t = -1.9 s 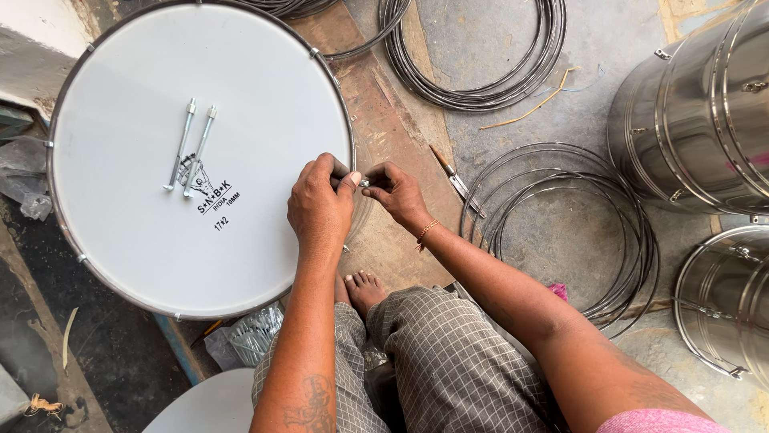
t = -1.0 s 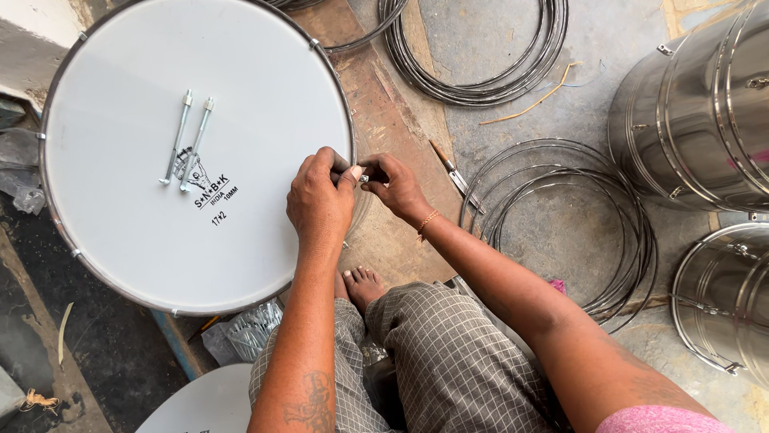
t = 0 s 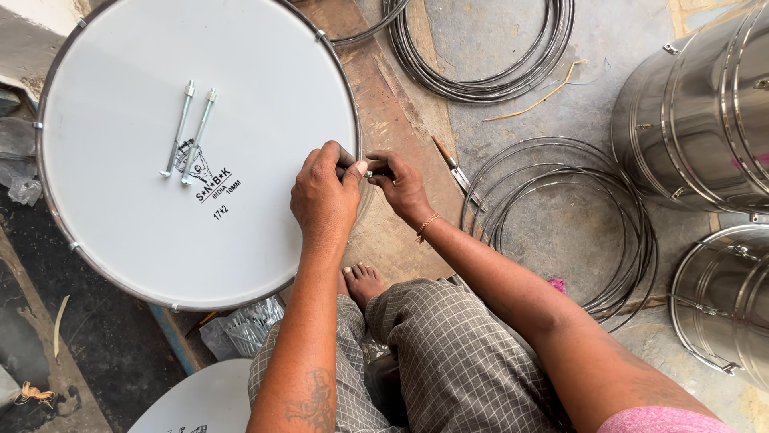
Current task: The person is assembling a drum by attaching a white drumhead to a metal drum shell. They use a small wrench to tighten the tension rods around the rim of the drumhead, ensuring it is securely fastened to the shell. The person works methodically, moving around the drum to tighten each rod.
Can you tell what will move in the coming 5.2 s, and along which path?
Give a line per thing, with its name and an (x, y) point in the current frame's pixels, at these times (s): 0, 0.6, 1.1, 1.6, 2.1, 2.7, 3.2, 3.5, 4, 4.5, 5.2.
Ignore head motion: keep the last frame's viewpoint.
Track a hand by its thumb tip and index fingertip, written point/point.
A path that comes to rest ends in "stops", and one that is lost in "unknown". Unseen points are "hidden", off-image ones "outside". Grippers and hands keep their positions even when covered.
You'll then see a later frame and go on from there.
steel drum with white drumhead: (199, 147) (200, 147) (198, 146) (199, 147) (198, 150) (199, 149) (195, 150) (197, 152) (191, 166) (203, 177) (203, 177)
pair of silver tension rods: (189, 133) (189, 133) (189, 133) (189, 133) (189, 133) (189, 133) (189, 133) (189, 133) (189, 133) (213, 112) (234, 321)
left hand: (365, 165)/(346, 172) (364, 164)/(348, 170) (362, 163)/(347, 169) (362, 163)/(347, 169) (359, 165)/(342, 171) (364, 164)/(347, 168) (361, 164)/(345, 171) (363, 163)/(346, 170) (365, 163)/(346, 166) (209, 124)/(211, 122) (231, 328)/(227, 325)
right hand: (370, 179)/(368, 154) (366, 181)/(366, 152) (372, 180)/(369, 152) (371, 182)/(370, 146) (385, 159)/(392, 125) (366, 182)/(376, 168) (367, 178)/(373, 170) (371, 177)/(380, 170) (377, 170)/(375, 167) (447, 258)/(433, 231) (373, 325)/(372, 312)

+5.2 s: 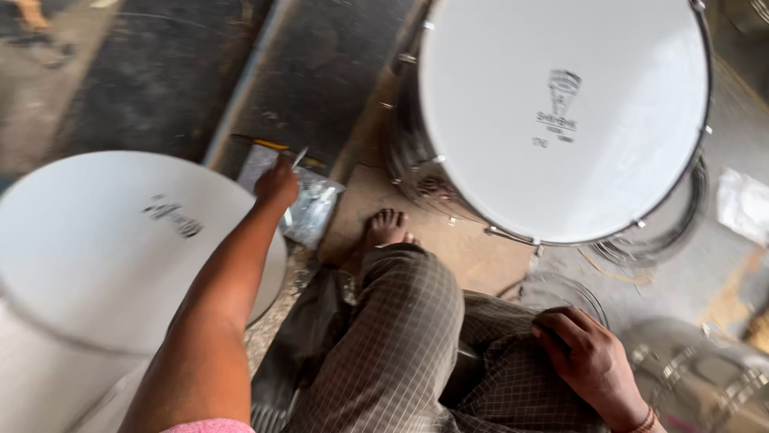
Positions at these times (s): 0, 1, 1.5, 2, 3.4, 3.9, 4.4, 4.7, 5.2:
steel drum with white drumhead: (555, 114) (555, 114) (555, 114) (622, 169) (599, 110) (606, 110) (612, 95) (607, 101) (609, 86)
small metal wrench: hidden outside outside outside hidden hidden hidden (499, 276) (543, 254)
right hand: (536, 330)/(540, 320) outside outside outside (455, 230)/(452, 225) (457, 232)/(454, 224) (467, 214)/(461, 214) (478, 258)/(476, 255) (528, 261)/(522, 262)

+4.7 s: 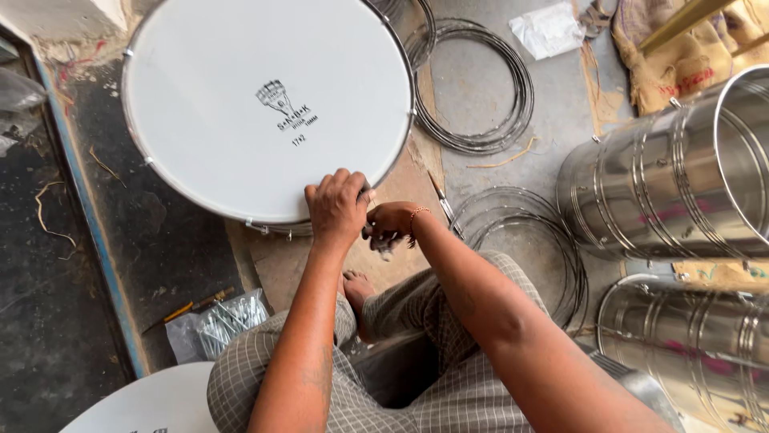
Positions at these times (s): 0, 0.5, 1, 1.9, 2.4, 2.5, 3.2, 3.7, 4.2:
steel drum with white drumhead: (269, 102) (258, 93) (292, 74) (299, 70) (296, 71) (298, 72) (302, 66) (297, 70) (269, 91)
small metal wrench: (381, 243) (389, 201) (362, 225) (371, 219) (397, 206) (390, 185) (380, 187) (377, 189) (373, 186)
left hand: (373, 190)/(361, 185) (371, 185)/(362, 180) (374, 177)/(365, 174) (378, 175)/(367, 173) (378, 177)/(368, 175) (379, 177)/(368, 175) (380, 175)/(368, 172) (379, 177)/(368, 175) (368, 179)/(363, 177)
right hand: (371, 240)/(369, 238) (400, 208)/(400, 212) (352, 227)/(344, 217) (360, 223)/(356, 219) (372, 204)/(370, 212) (380, 191)/(377, 196) (359, 200)/(367, 188) (360, 200)/(368, 185) (360, 205)/(362, 194)

